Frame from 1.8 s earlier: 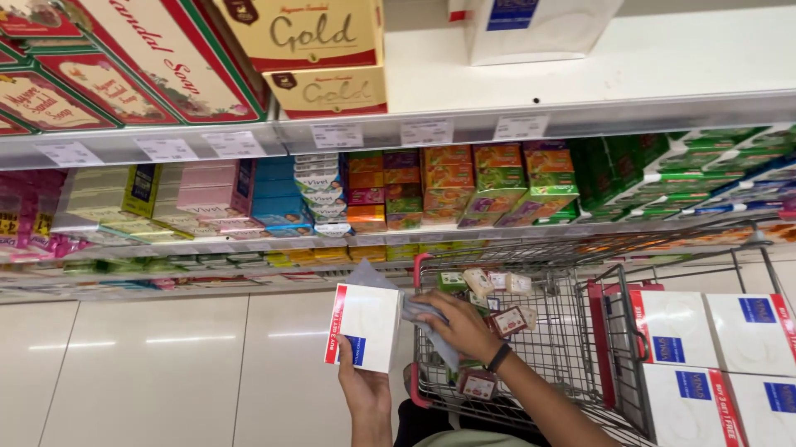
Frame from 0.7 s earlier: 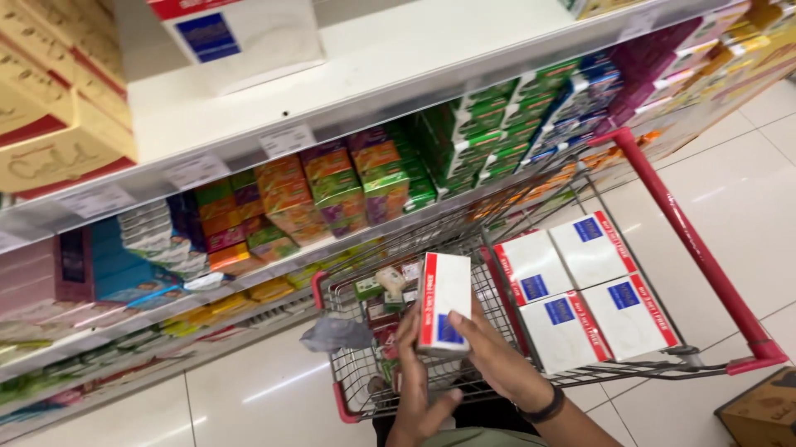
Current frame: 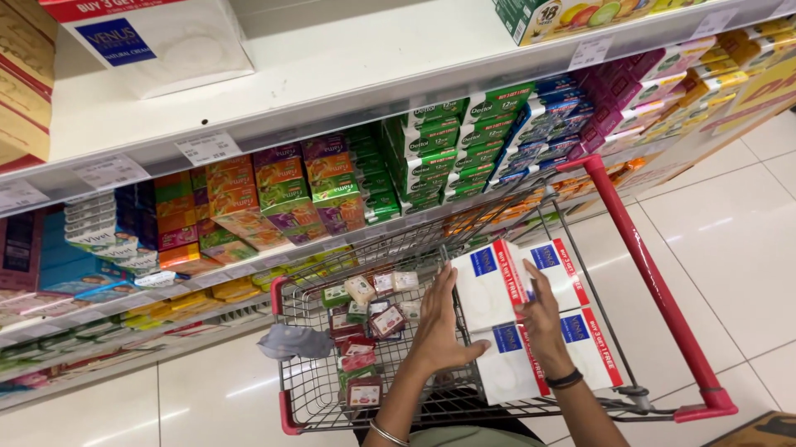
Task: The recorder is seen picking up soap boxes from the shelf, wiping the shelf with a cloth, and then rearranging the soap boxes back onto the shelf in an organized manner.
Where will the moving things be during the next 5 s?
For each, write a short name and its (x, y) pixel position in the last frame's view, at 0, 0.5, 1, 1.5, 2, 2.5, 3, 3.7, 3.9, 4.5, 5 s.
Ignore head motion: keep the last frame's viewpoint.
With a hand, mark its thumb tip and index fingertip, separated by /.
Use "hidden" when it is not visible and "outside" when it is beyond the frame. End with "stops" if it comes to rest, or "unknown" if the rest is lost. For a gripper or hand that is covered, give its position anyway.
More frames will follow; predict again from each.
white Venus soap box: (491, 284) (482, 294) (478, 292) (475, 302) stops
white Venus soap box: (155, 41) (155, 41) (155, 41) (155, 41) (179, 35) (198, 199) (213, 365) (250, 367) (264, 380) (285, 363) (285, 364)
grey cleaning cloth: (296, 341) (296, 341) (296, 341) (296, 341) (296, 341) (296, 341) (297, 344) (299, 350) (307, 328) (295, 371) (320, 368)
left hand: (484, 344)/(450, 268) (486, 338)/(445, 270) (471, 310)/(448, 275) (262, 237)/(251, 210) (177, 101)/(91, 49) (179, 257)/(58, 169) (231, 386)/(180, 373) (260, 389)/(223, 367) (275, 392)/(237, 371) (295, 388)/(255, 371) (267, 375)/(254, 370)
right hand: (518, 311)/(524, 262) (502, 294)/(511, 278) (489, 288)/(492, 266) (306, 197)/(297, 172) (207, 72)/outside (247, 226)/(276, 152) (281, 328)/(275, 311) (265, 375)/(272, 351) (267, 350)/(274, 330) (279, 394)/(271, 368) (313, 396)/(286, 366)

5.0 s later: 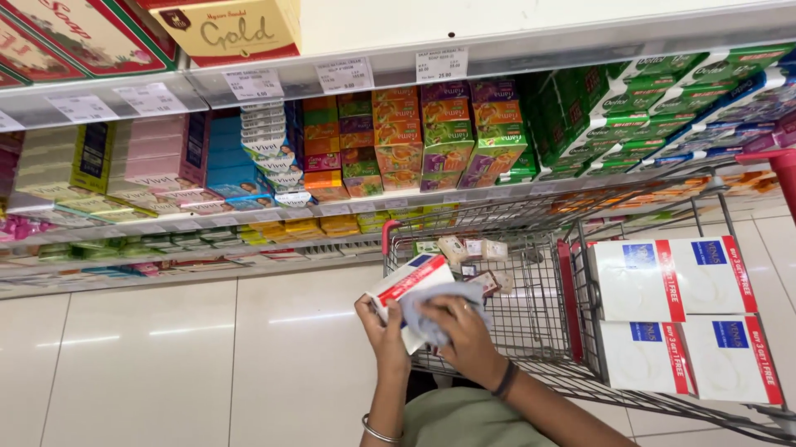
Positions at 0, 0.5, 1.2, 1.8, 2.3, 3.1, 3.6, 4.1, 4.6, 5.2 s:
white Venus soap box: (410, 296) (406, 300) (424, 314) (432, 327) (409, 318) (406, 288) (403, 282) (343, 285) (318, 287) (402, 267)
grey cleaning cloth: (438, 308) (456, 291) (458, 262) (468, 311) (452, 292) (472, 295) (431, 303) (417, 295) (384, 268) (378, 274)
left hand: (394, 302)/(376, 294) (376, 294)/(371, 294) (372, 296)/(399, 281) (395, 306)/(405, 276) (397, 324)/(398, 280) (375, 290)/(378, 284) (381, 294)/(384, 290) (327, 296)/(317, 301) (301, 299)/(292, 304) (421, 304)/(363, 283)
right hand: (444, 332)/(427, 298) (447, 334)/(430, 313) (464, 277)/(452, 255) (471, 314)/(464, 292) (450, 331)/(447, 304) (468, 276)/(460, 271) (429, 337)/(418, 311) (424, 305)/(401, 275) (398, 293)/(379, 271) (425, 287)/(433, 262)

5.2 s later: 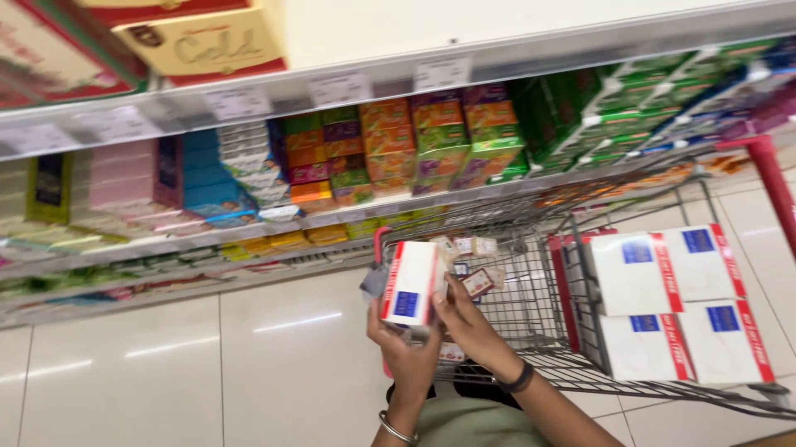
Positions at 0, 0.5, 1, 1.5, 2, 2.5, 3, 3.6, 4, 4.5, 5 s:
white Venus soap box: (413, 283) (611, 274) (745, 263) (711, 268) (729, 272) stops
white Venus soap box: outside outside outside outside outside outside outside (561, 5) (507, 233) (374, 305) (364, 300)
grey cleaning cloth: (373, 283) (373, 283) (373, 283) (373, 283) (373, 283) (373, 283) hidden hidden hidden (430, 255) (439, 286)
left hand: (435, 319)/(374, 303) (633, 351)/(625, 293) (741, 335)/(725, 225) (716, 326)/(710, 234) (726, 317)/(717, 243) (606, 171)/(573, 116) outside (503, 54)/outside (509, 288)/(455, 213) (326, 300)/(331, 291) (330, 292)/(328, 286)
right hand: (437, 301)/(442, 274) (652, 305)/(645, 263) outside/(782, 244) (749, 281)/(750, 251) (758, 266)/(794, 239) (636, 148)/(631, 113) outside (588, 66)/outside (536, 254)/(538, 179) (421, 255)/(417, 248) (432, 282)/(435, 275)

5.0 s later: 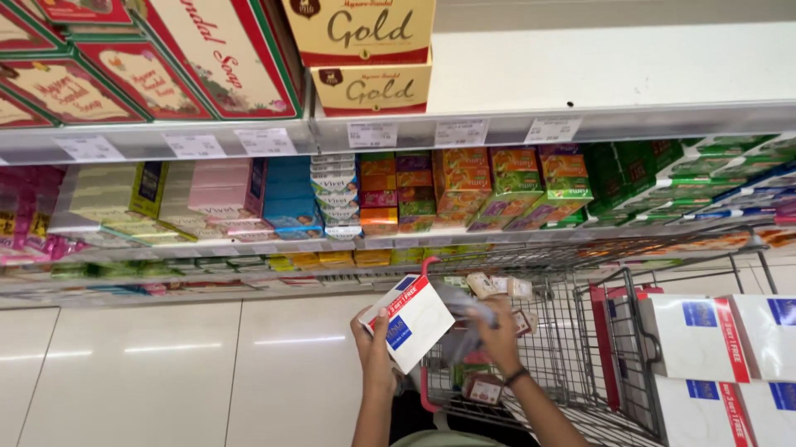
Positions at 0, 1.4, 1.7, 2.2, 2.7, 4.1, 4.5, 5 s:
white Venus soap box: (408, 323) (512, 328) (501, 348) (482, 320) (475, 337) (479, 355) (496, 349) (506, 314)
grey cleaning cloth: (468, 317) (479, 349) (512, 323) (499, 336) (522, 346) (486, 350) (520, 357) (476, 337)
left hand: (381, 311)/(374, 304) (505, 364)/(482, 332) (515, 367)/(488, 330) (464, 325)/(450, 312) (426, 328)/(436, 315) (461, 365)/(463, 316) (478, 354)/(470, 317) (501, 368)/(476, 325)
right hand: (473, 312)/(475, 306) (483, 365)/(482, 344) (509, 328)/(509, 309) (497, 366)/(500, 348) (543, 342)/(538, 319) (502, 376)/(504, 361) (548, 300)/(533, 290) (493, 367)/(492, 344)

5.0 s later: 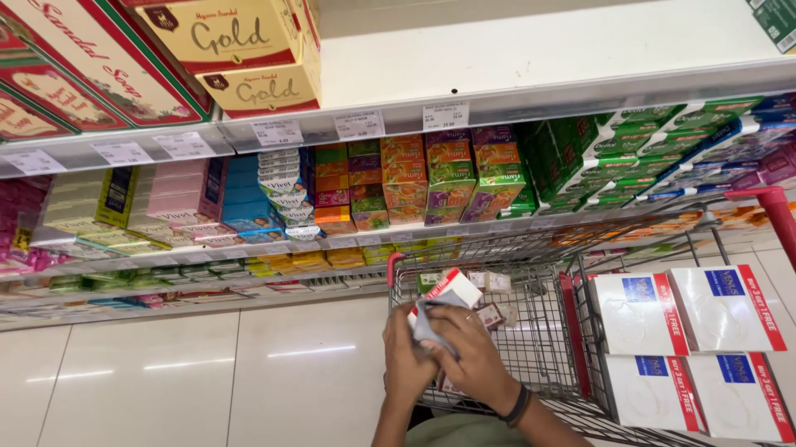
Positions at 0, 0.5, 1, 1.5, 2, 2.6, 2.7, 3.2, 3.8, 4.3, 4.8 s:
white Venus soap box: (448, 298) (432, 337) (434, 322) (429, 328) (429, 358) (407, 326) (401, 319) (401, 324) (324, 338) (325, 335) (451, 321)
grey cleaning cloth: (432, 324) (458, 324) (480, 358) (488, 352) (468, 335) (477, 316) (435, 332) (426, 335) (378, 299) (379, 312) hidden
left hand: (443, 349)/(418, 308) (448, 356)/(421, 316) (421, 329)/(406, 300) (388, 313)/(393, 292) (411, 349)/(432, 305) (365, 328)/(390, 297) (369, 325)/(393, 299) (372, 328)/(397, 308) (295, 348)/(311, 326) (305, 338)/(311, 324) (426, 338)/(409, 313)
right hand: (429, 346)/(430, 325) (450, 325)/(448, 304) (493, 313)/(488, 294) (488, 297)/(471, 289) (457, 301)/(463, 283) (485, 307)/(486, 287) (453, 338)/(453, 308) (421, 363)/(415, 356) (406, 321)/(382, 309) (398, 335)/(374, 314) (459, 350)/(484, 291)

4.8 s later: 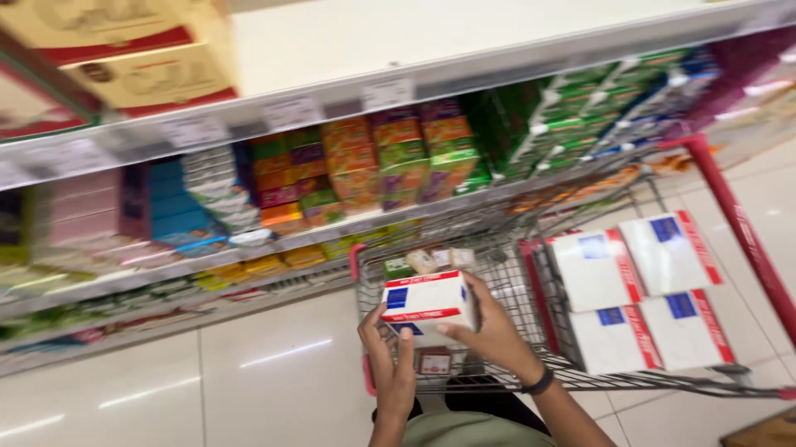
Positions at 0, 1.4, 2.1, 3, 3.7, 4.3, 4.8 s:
white Venus soap box: (428, 305) (673, 282) (729, 342) (660, 333) (667, 333) (668, 325) (668, 325)
left hand: (405, 327)/(383, 304) (669, 312)/(657, 245) (727, 354)/(700, 316) (651, 351)/(625, 315) (646, 355)/(619, 321) (480, 314)/(475, 302) (386, 294)/(387, 298)
right hand: (440, 334)/(457, 270) (732, 298)/(738, 244) (769, 376)/(768, 321) (696, 372)/(716, 328) (694, 368)/(736, 302) (490, 313)/(489, 297) (398, 309)/(396, 297)

